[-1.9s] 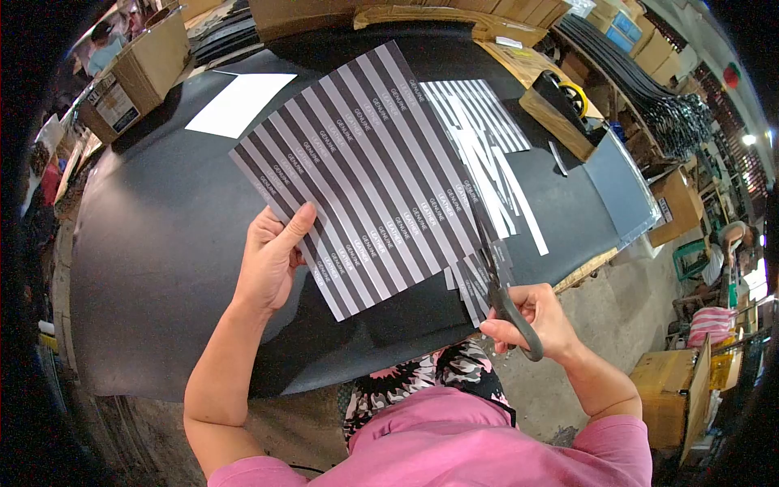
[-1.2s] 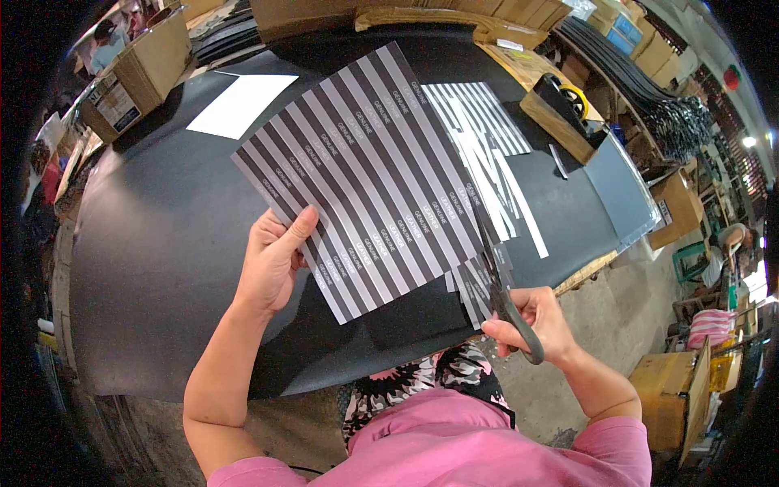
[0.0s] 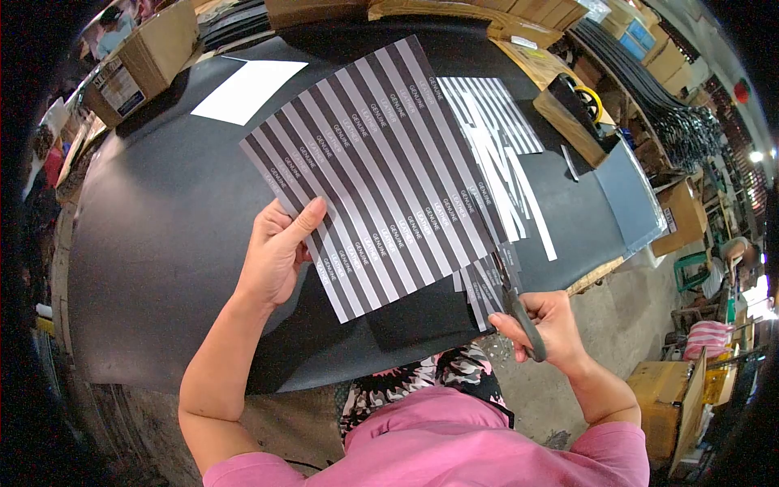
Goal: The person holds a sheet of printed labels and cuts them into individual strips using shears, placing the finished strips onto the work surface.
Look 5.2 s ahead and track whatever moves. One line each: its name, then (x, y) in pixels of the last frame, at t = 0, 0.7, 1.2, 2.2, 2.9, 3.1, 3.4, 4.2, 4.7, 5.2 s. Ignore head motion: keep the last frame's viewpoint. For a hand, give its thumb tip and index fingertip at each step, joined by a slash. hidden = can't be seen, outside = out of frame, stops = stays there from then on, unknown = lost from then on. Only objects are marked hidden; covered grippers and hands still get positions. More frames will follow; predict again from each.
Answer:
black and grey striped label sheet: (370, 178) (370, 181) (378, 186) (381, 195) (387, 197) stops
black-handled shears: (506, 285) (505, 282) (501, 258) (500, 257) (505, 265) stops
left hand: (319, 199)/(325, 198) (320, 201)/(328, 199) (329, 208)/(337, 206) (329, 206)/(336, 203) (335, 215)/(343, 211) stops
right hand: (493, 318)/(509, 335) (493, 316)/(513, 334) (484, 296)/(493, 304) (493, 302)/(491, 309) (481, 297)/(486, 297) (480, 296)/(486, 298) (482, 298)/(486, 299) (482, 296)/(495, 305) stops

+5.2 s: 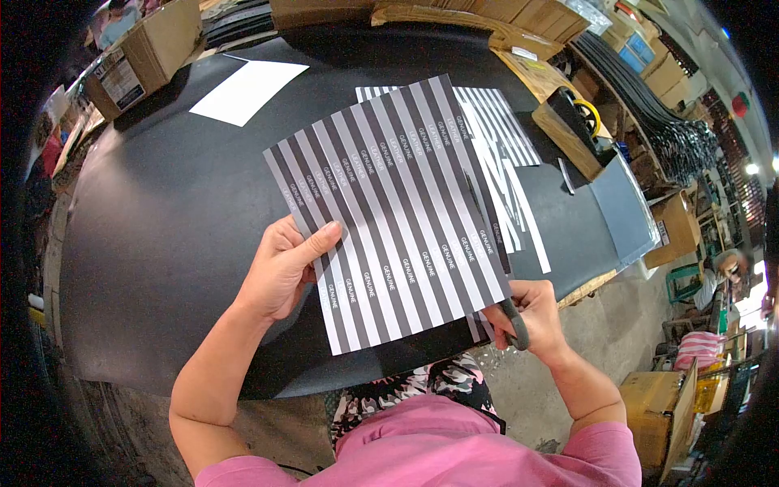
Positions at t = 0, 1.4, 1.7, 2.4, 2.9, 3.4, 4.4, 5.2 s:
black and grey striped label sheet: (388, 212) (376, 208) (393, 231) (408, 235) stops
black-handled shears: (499, 279) (492, 261) (494, 250) (501, 228) (500, 227) (497, 226) (493, 218) (493, 212)
left hand: (335, 224)/(343, 221) (330, 218)/(339, 214) (344, 234)/(349, 224) (352, 243)/(359, 240) stops
right hand: (481, 309)/(495, 320) (497, 311)/(496, 322) (500, 302)/(499, 314) (479, 288)/(481, 284) stops

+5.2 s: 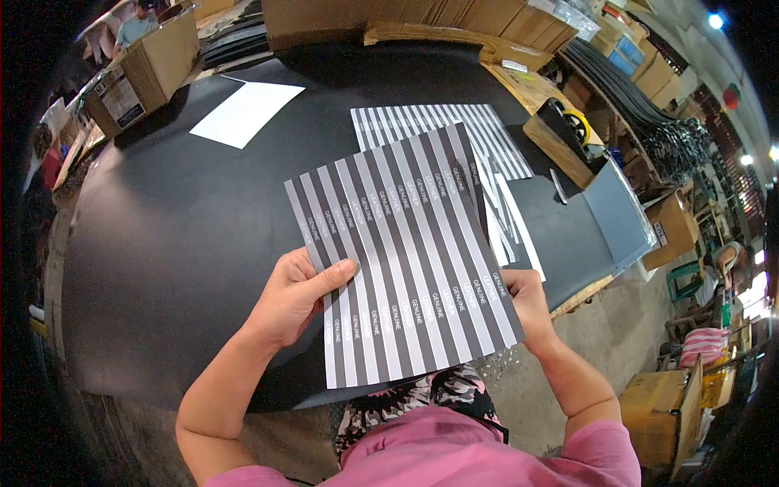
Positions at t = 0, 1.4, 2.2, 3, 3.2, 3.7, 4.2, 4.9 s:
black and grey striped label sheet: (402, 253) (402, 257) (376, 228) (348, 204) stops
black-handled shears: (484, 226) (476, 200) (483, 222) (486, 303) stops
left hand: (348, 259)/(355, 258) (349, 267)/(360, 261) (330, 246)/(337, 247) (308, 224)/(319, 228) stops
right hand: (475, 296)/(479, 300) (461, 260)/(468, 266) (471, 256)/(478, 272) (473, 349)/(489, 349) (471, 348)/(489, 349) (473, 345)/(491, 348) stops

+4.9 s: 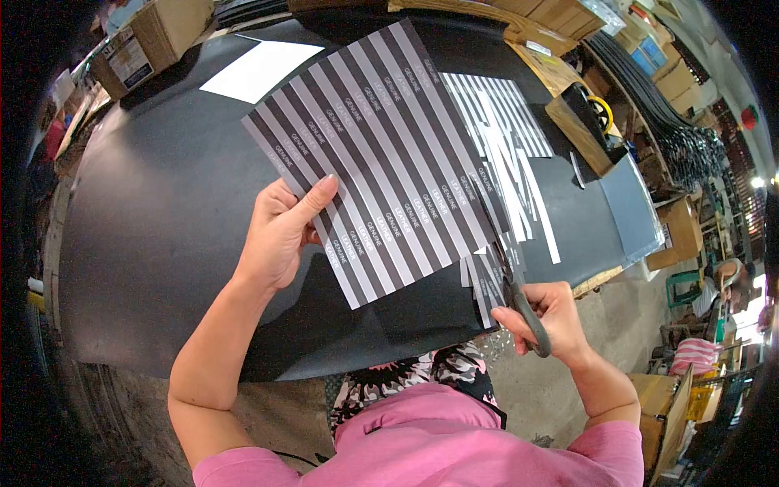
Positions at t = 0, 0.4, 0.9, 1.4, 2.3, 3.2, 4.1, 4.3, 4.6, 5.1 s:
black and grey striped label sheet: (372, 162) (373, 164) (374, 165) (387, 176) (387, 176) (386, 177) (402, 201) stops
black-handled shears: (508, 276) (506, 278) (505, 276) (503, 256) (504, 253) (502, 254) (494, 229) (498, 215) (501, 207) (500, 205)
left hand: (327, 178)/(336, 184) (328, 178)/(339, 182) (329, 180)/(339, 182) (341, 190)/(349, 193) (339, 189)/(351, 191) (338, 188)/(349, 190) (354, 202)/(362, 209) (361, 208)/(368, 216) stops
right hand: (493, 314)/(513, 328) (495, 313)/(512, 329) (493, 311)/(511, 327) (486, 298)/(498, 309) (483, 287)/(490, 291) (482, 280)/(498, 298) (492, 277)/(494, 282) (486, 272)/(487, 269) (480, 265)/(482, 259) (480, 267)/(481, 255)

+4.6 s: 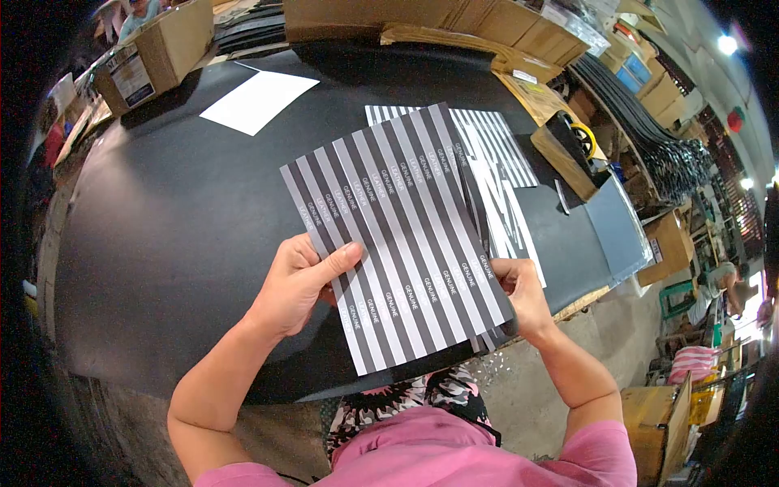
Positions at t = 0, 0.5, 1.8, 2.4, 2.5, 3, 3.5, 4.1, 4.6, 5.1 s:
black and grey striped label sheet: (397, 237) (398, 239) (397, 239) (408, 252) (406, 248) (404, 247) (403, 247) (400, 248) (359, 202) (364, 209)
black-handled shears: (486, 240) (485, 238) (482, 232) (481, 210) (480, 203) (479, 198) (477, 197) (479, 212) (503, 308) (488, 314)
left hand: (354, 244)/(363, 251) (353, 244)/(363, 247) (353, 243)/(363, 249) (364, 258)/(375, 258) (363, 257)/(373, 257) (361, 253)/(372, 253) (360, 253)/(373, 254) (361, 252)/(370, 254) (324, 212)/(332, 217) (333, 220)/(340, 224)
right hand: (467, 294)/(469, 288) (467, 295)/(468, 285) (469, 291)/(486, 298) (462, 270)/(469, 269) (463, 264)/(469, 265) (461, 264)/(465, 259) (461, 264)/(467, 263) (464, 259)/(476, 272) (490, 357)/(498, 354) (475, 360)/(491, 359)

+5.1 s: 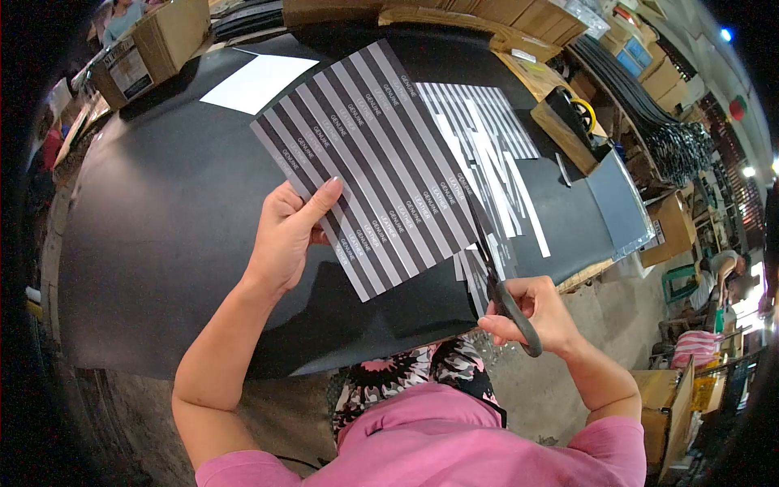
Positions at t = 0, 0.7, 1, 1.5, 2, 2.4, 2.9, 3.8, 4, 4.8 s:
black and grey striped label sheet: (366, 169) (368, 172) (368, 172) (367, 169) (368, 166) (367, 168) (368, 167) (378, 180) stops
black-handled shears: (493, 276) (493, 273) (492, 271) (493, 267) (494, 267) (494, 268) (492, 269) (486, 245) stops
left hand: (335, 180)/(343, 186) (338, 187)/(345, 185) (337, 184)/(344, 187) (335, 182)/(342, 184) (334, 180)/(339, 181) (334, 180)/(339, 183) (334, 182)/(338, 186) (349, 195)/(353, 195) (348, 193)/(355, 192) (343, 190)/(353, 191)

